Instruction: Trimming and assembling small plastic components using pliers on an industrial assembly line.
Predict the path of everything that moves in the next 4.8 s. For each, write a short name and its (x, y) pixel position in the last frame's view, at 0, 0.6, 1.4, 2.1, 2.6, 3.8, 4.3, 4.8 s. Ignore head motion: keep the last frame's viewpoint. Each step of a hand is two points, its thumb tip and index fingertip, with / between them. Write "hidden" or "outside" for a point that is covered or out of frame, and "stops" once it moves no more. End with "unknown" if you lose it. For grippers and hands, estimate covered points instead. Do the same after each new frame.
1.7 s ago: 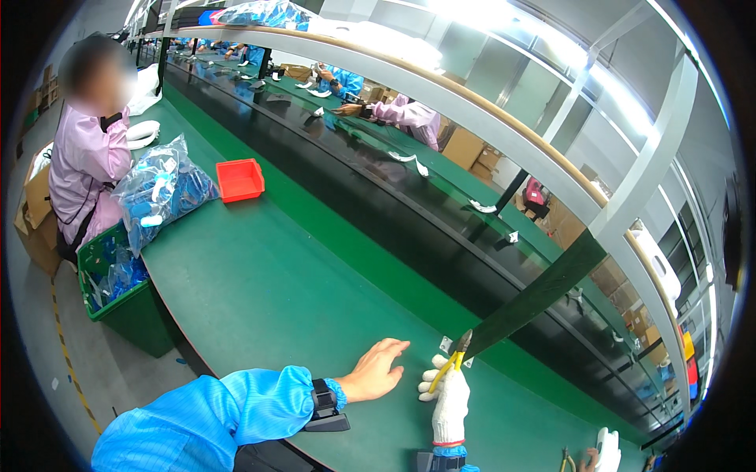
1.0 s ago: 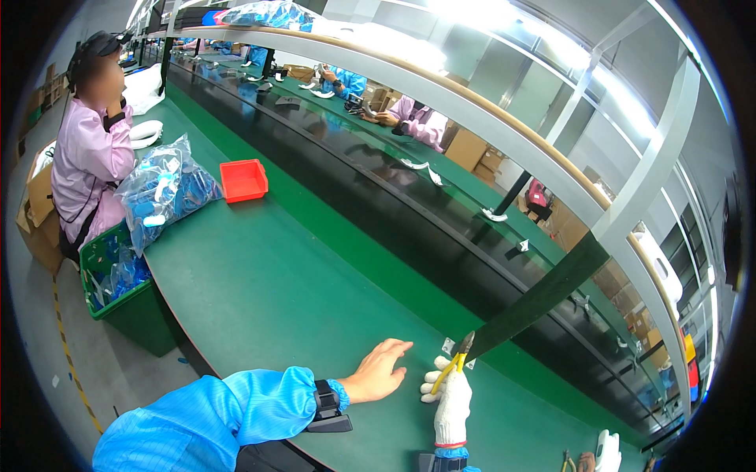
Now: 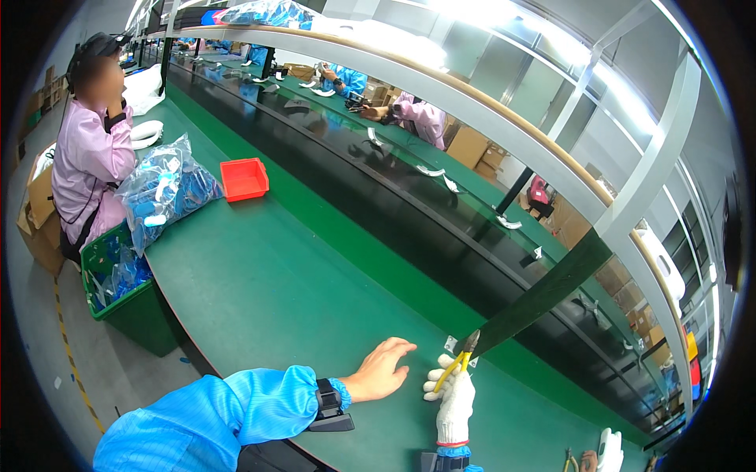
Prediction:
yellow-handled cutting pliers: (463, 356) (494, 365) (492, 361) (458, 358) (464, 363) (451, 364) (442, 363) (445, 360)
left hand: (404, 368)/(413, 347) (401, 369)/(411, 351) (404, 366)/(414, 348) (420, 377)/(429, 359) (435, 391)/(437, 363) (418, 395)/(432, 368) (416, 393)/(428, 365) (417, 392)/(424, 362)
right hand: (462, 367)/(444, 362) (476, 369)/(475, 359) (505, 371)/(474, 362) (463, 364)/(449, 358) (448, 364)/(448, 350) (418, 381)/(435, 355) (411, 381)/(429, 356) (414, 378)/(428, 355)

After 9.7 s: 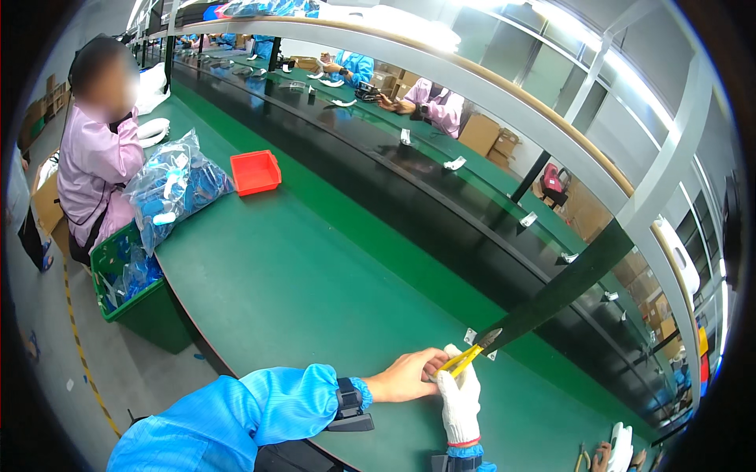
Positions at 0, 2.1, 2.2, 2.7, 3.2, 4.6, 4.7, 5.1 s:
yellow-handled cutting pliers: (471, 353) (461, 355) (460, 357) (451, 342) (453, 343) (467, 356) (463, 353) (461, 346)
left hand: (442, 388)/(448, 357) (436, 391)/(442, 361) (434, 392)/(441, 362) (422, 374)/(433, 349) unknown
right hand: (441, 374)/(454, 350) (435, 375)/(446, 353) (434, 376)/(446, 354) (431, 370)/(445, 347) (433, 368)/(448, 348) (441, 367)/(464, 349) (442, 365)/(465, 347) (442, 364)/(470, 345)

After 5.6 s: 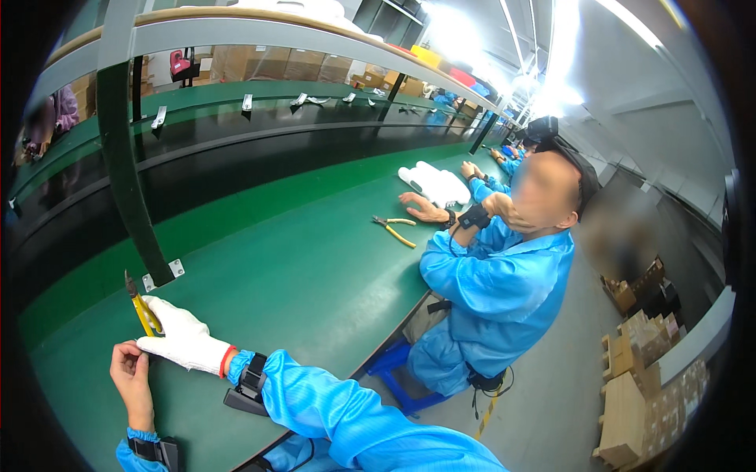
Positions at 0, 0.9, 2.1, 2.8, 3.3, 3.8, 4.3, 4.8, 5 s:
yellow-handled cutting pliers: (139, 307) (134, 320) (137, 308) (136, 310) (136, 311) (135, 310) (159, 316) (166, 303) (164, 301)
left hand: (144, 356)/(139, 353) (138, 350)/(138, 357) (135, 350)/(137, 363) (131, 350)/(131, 354) (132, 350)/(134, 362) (135, 352)/(132, 358) (157, 354)/(152, 354) (158, 343)/(158, 339) (151, 341)/(153, 338)
right hand: (146, 340)/(150, 297) (148, 352)/(142, 307) (147, 343)/(150, 297) (147, 344)/(148, 297) (147, 346)/(147, 299) (147, 346)/(147, 300) (153, 347)/(158, 302) (164, 339)/(157, 301) (163, 338)/(156, 298)

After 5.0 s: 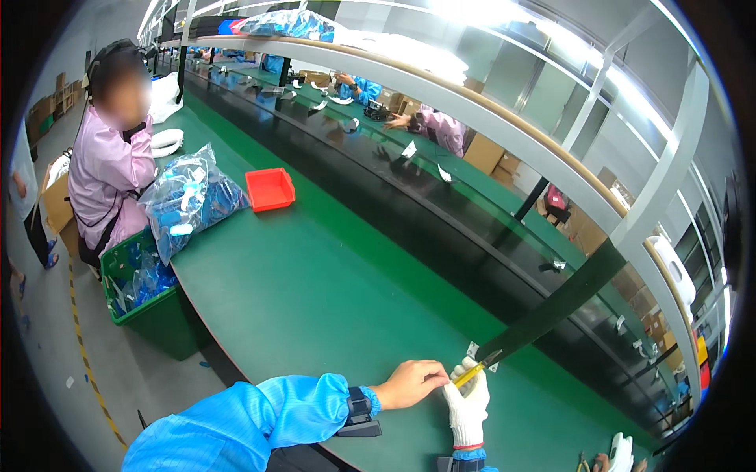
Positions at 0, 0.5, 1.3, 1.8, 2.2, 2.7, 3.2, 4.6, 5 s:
yellow-handled cutting pliers: (474, 371) (475, 371) (470, 371) (472, 371) (471, 370) (475, 366) (512, 368) (474, 364) (478, 363)
left hand: (446, 378)/(445, 376) (445, 380)/(445, 377) (442, 378)/(442, 376) (442, 377)/(443, 375) (445, 379)/(441, 377) (433, 364)/(432, 364) (426, 363)/(430, 347) (444, 376)/(445, 375) (444, 375)/(437, 378)
right hand: (445, 381)/(468, 361) (446, 382)/(470, 362) (442, 383)/(467, 362) (443, 383)/(467, 361) (441, 383)/(467, 362) (446, 380)/(464, 362) (500, 368)/(495, 362) (445, 381)/(465, 362) (448, 381)/(466, 362)

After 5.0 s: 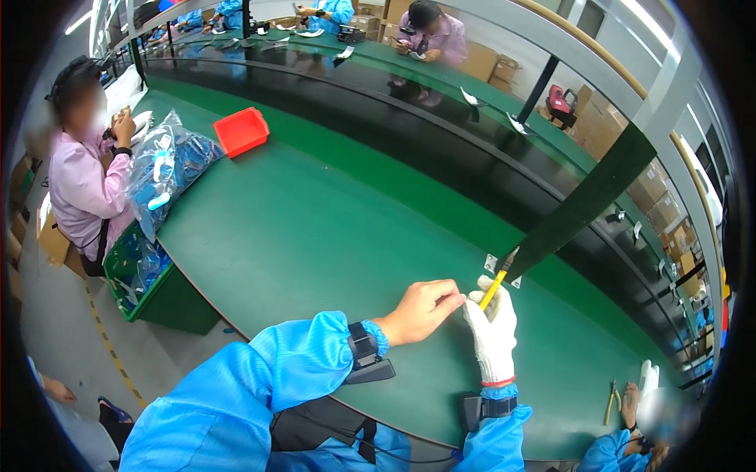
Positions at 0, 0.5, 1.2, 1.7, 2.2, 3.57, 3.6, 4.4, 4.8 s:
yellow-handled cutting pliers: (497, 281) (501, 279) (498, 281) (506, 278) (507, 277) (475, 277) (474, 276) (472, 286) (479, 287)
left hand: (460, 299)/(453, 303) (448, 279)/(455, 286) (450, 275)/(449, 287) (456, 343)/(436, 341) (420, 231)/(420, 214) (437, 293)/(446, 285) (436, 291)/(444, 283) (449, 302)/(433, 308) (452, 295)/(451, 282)
right hand: (466, 305)/(484, 280) (468, 304)/(485, 281) (467, 302)/(484, 280) (477, 296)/(487, 280) (480, 294)/(488, 280) (462, 297)/(477, 282) (461, 298)/(476, 282) stops

